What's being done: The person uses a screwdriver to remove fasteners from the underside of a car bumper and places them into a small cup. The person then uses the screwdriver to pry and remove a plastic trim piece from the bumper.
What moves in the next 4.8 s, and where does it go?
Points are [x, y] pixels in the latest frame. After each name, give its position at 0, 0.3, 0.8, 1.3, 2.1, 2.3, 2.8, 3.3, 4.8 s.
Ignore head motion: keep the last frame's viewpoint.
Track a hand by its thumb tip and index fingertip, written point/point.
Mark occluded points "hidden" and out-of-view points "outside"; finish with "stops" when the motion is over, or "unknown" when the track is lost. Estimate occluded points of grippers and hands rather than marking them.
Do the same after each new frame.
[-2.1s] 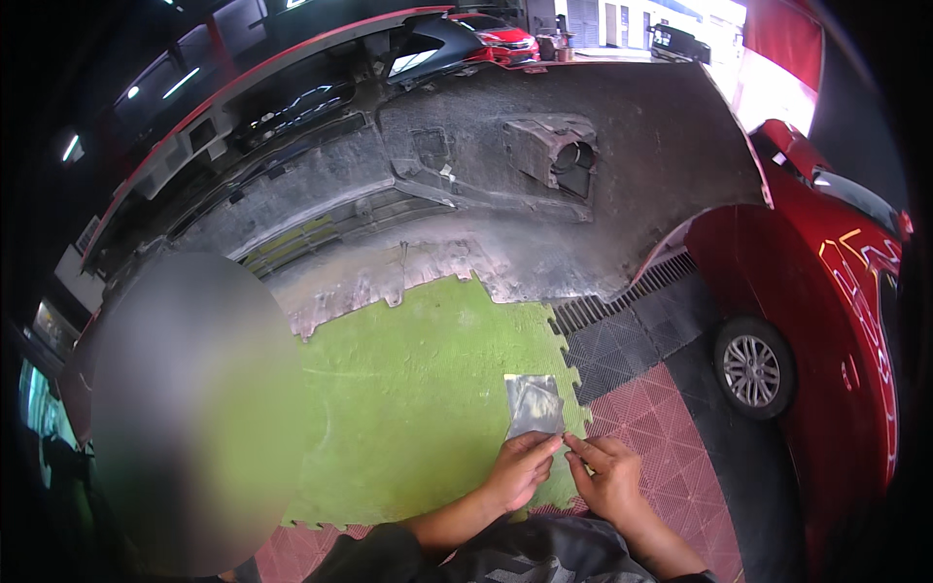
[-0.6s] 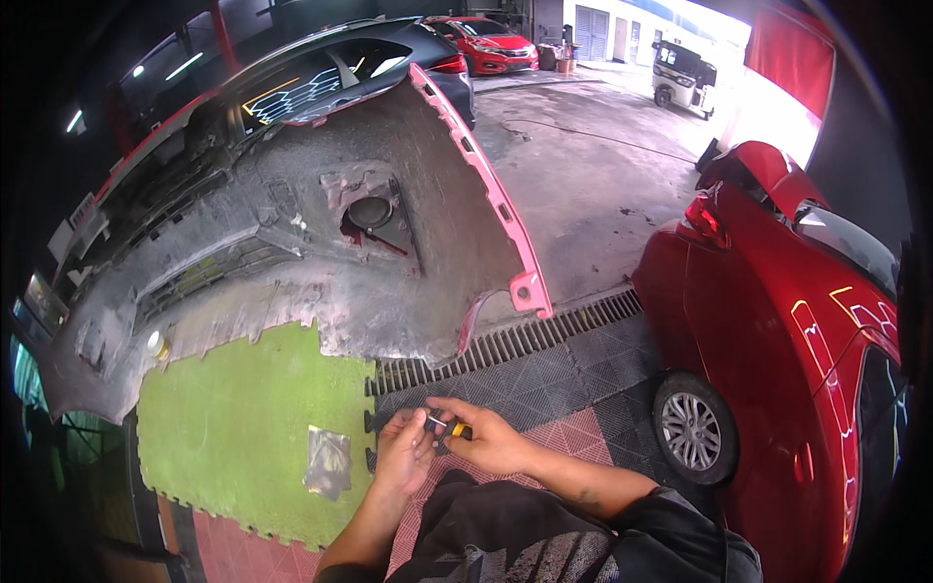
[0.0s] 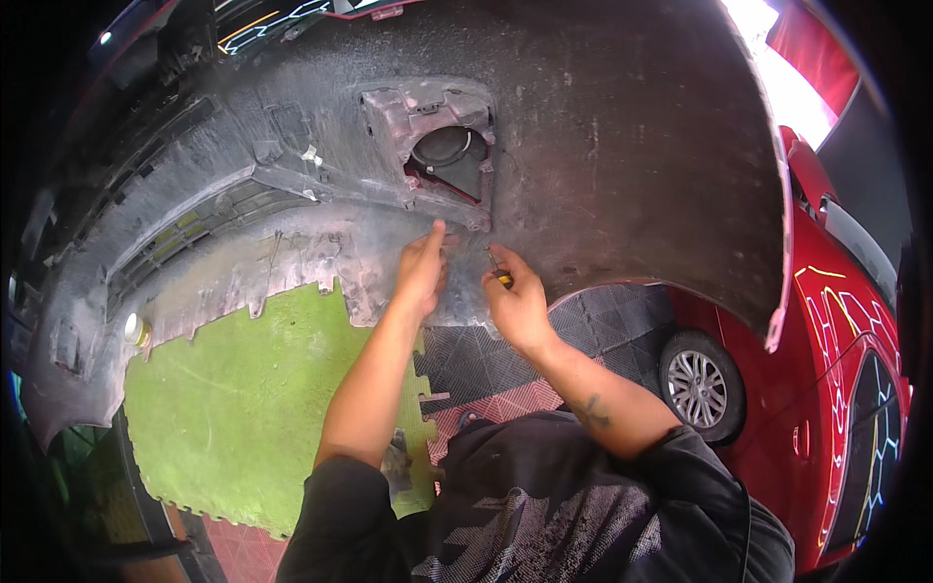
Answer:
stubby yellow and black screwdriver: [501, 277] [497, 262] [491, 263] [483, 267] [477, 260] [483, 265] [477, 267] hidden [487, 260]
left hand: [443, 223]/[460, 241] [464, 210]/[475, 238] [465, 215]/[463, 237] [464, 214]/[457, 239] [461, 216]/[460, 240] [459, 215]/[460, 238] [461, 214]/[461, 236] [465, 213]/[469, 234] [469, 212]/[471, 236]
right hand: [489, 279]/[493, 250] [482, 263]/[487, 235] [475, 268]/[498, 241] [497, 254]/[493, 254] [479, 254]/[470, 270] [471, 259]/[481, 269] [471, 261]/[480, 269] [481, 253]/[484, 260] [488, 240]/[477, 246]

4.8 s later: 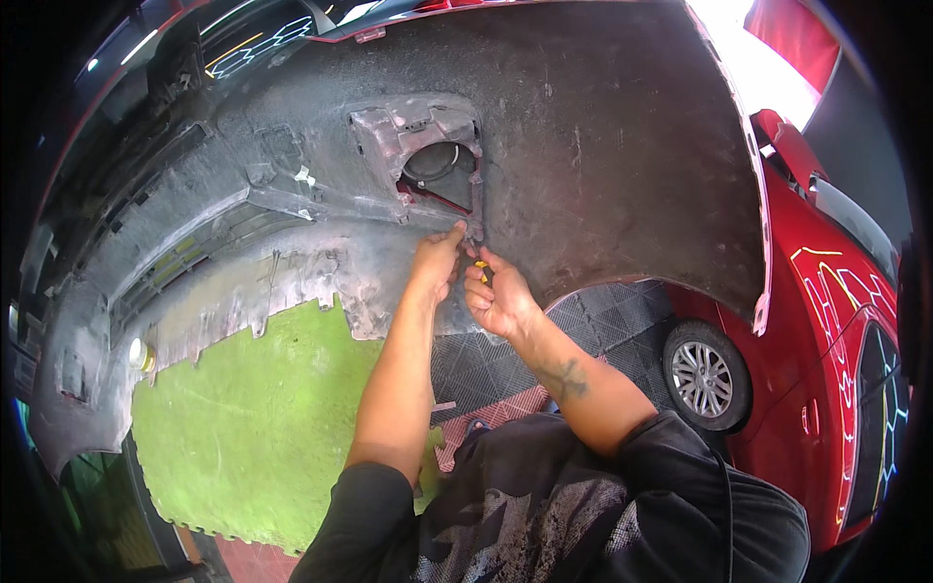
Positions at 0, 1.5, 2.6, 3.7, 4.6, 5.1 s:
stubby yellow and black screwdriver: [483, 268] [469, 254] [474, 247] [503, 274] hidden hidden
left hand: [462, 222]/[466, 246] [462, 221]/[467, 244] [465, 224]/[466, 246] [448, 275]/[449, 265] [394, 275]/[408, 277] [347, 252]/[359, 257]
right hand: [483, 249]/[472, 255] [466, 257]/[481, 252] [472, 253]/[475, 252] [490, 278]/[492, 265] [731, 211]/[716, 218] outside

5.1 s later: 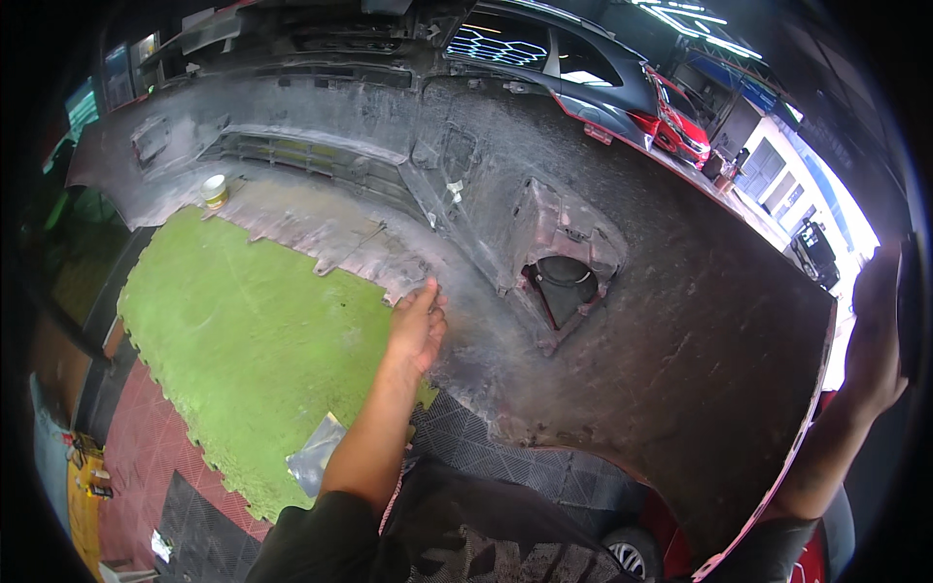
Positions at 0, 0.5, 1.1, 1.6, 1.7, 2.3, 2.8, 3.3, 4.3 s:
stubby yellow and black screwdriver: hidden hidden [549, 92] [551, 70] [545, 78] [524, 97] [518, 107] [516, 110] [518, 115]
left hand: [432, 277]/[438, 288] [483, 153]/[502, 160] [507, 112]/[525, 136] [464, 81]/[469, 62] [484, 95]/[489, 60] [500, 92]/[497, 67] stops
right hand: [882, 284]/[883, 247] [662, 87]/[625, 41] [521, 125]/[521, 105] [542, 87]/[537, 70] [539, 92]/[532, 76] [539, 96]/[528, 86] stops

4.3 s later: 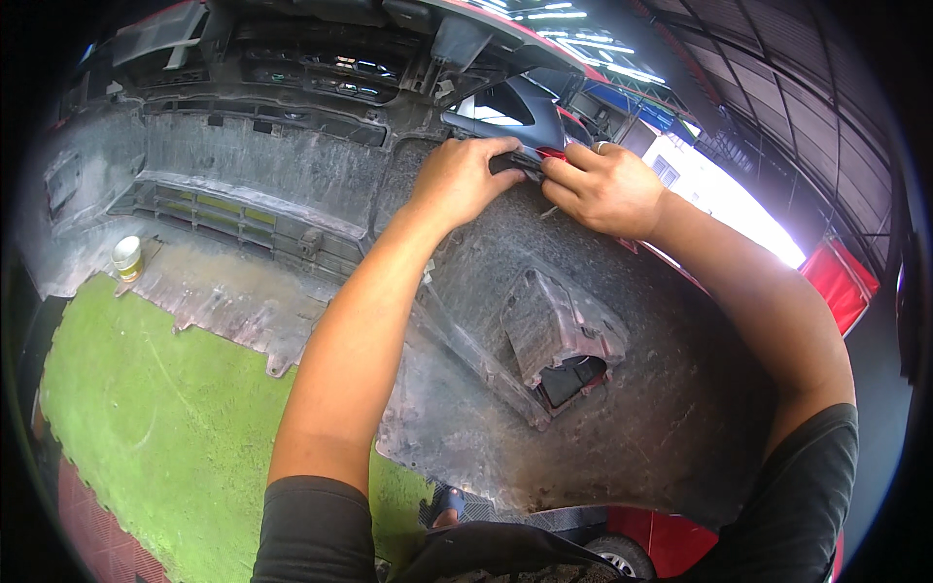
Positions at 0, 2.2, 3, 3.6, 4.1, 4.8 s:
stubby yellow and black screwdriver: [550, 211] hidden [579, 577] [434, 534] [264, 363] [515, 206]
handful of small metal screws: hidden [337, 396] [493, 569] hidden hidden hidden
left hand: [520, 177]/[516, 144] [321, 370]/[326, 350] [485, 538]/[498, 530] [403, 534]/[444, 549] [233, 385]/[284, 351] [545, 210]/[508, 206]
right hand: [571, 199]/[564, 187] [811, 275]/[827, 241] outside/[576, 571] outside/[520, 545] [785, 340]/[753, 293] [593, 227]/[557, 176]

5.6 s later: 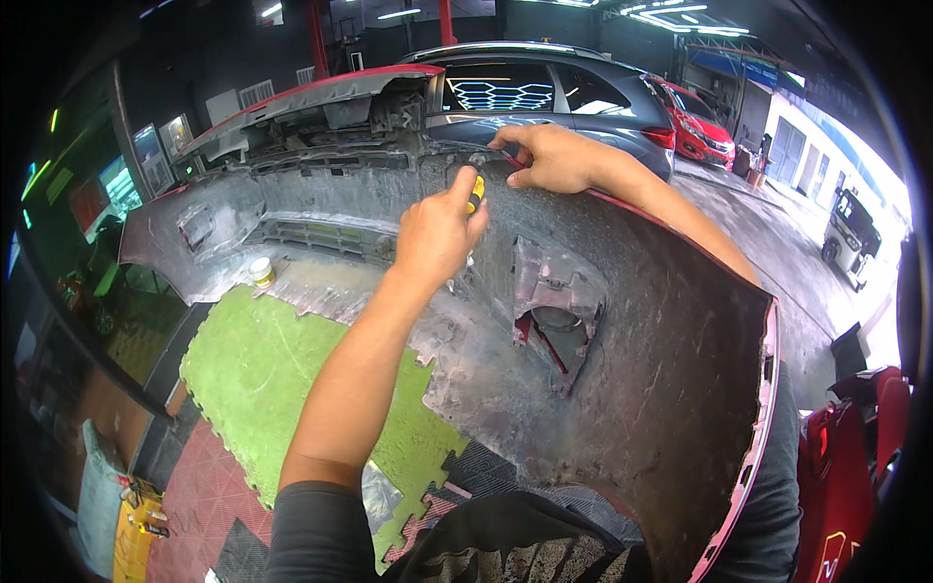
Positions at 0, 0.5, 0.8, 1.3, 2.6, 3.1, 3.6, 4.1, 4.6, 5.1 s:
stubby yellow and black screwdriver: [475, 192] [455, 186] [449, 182] [448, 173] [476, 175] [470, 170] [463, 165] [443, 175] [471, 170] [467, 163]
left hand: [481, 202]/[470, 180] [470, 168]/[452, 172] [470, 157]/[448, 166] [473, 149]/[456, 177] [468, 152]/[481, 201] [501, 196]/[479, 169] [481, 166]/[450, 161] [472, 170]/[447, 191] [486, 181]/[449, 165] [487, 181]/[457, 165]
right hand: [509, 184]/[498, 148] [499, 171]/[474, 159] [487, 173]/[473, 164] [488, 166]/[480, 159] [491, 169]/[481, 162] [492, 169]/[479, 159] [484, 168]/[475, 157] [478, 167]/[476, 155] [487, 168]/[483, 158] [495, 174]/[488, 162]

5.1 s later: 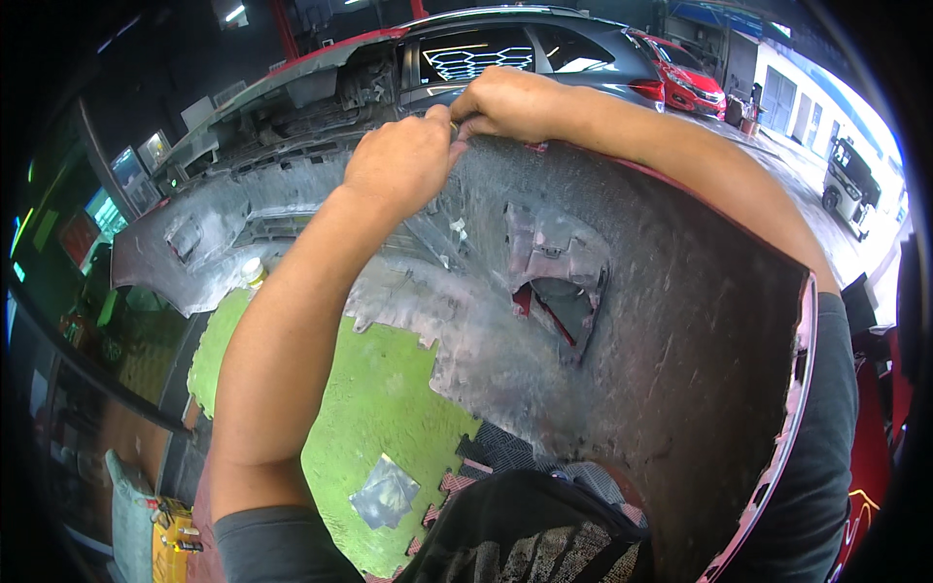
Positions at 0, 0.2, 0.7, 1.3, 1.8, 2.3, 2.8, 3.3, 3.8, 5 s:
stubby yellow and black screwdriver: [438, 131] [436, 128] [388, 222] [352, 313] [422, 379] [453, 407] [440, 419] [433, 422] [437, 424] [362, 323]
handful of small metal screws: hidden hidden hidden hidden hidden [467, 434] [453, 448] [445, 450] hidden hidden
left hand: [462, 147]/[427, 134] [457, 133]/[423, 137] [448, 143]/[421, 134] [338, 301]/[361, 319] [410, 369]/[432, 384] [441, 403]/[461, 411] [428, 416]/[448, 423] [422, 414]/[440, 422] [424, 415]/[449, 403] [369, 317]/[366, 323]
right hand: [470, 139]/[461, 127] [460, 131]/[445, 116] [496, 131]/[479, 122] [675, 53]/[640, 42] [707, 423]/[698, 424] [470, 447]/[464, 425] [455, 460]/[439, 447] [442, 461]/[439, 452] [451, 421]/[454, 416] [430, 145]/[433, 139]

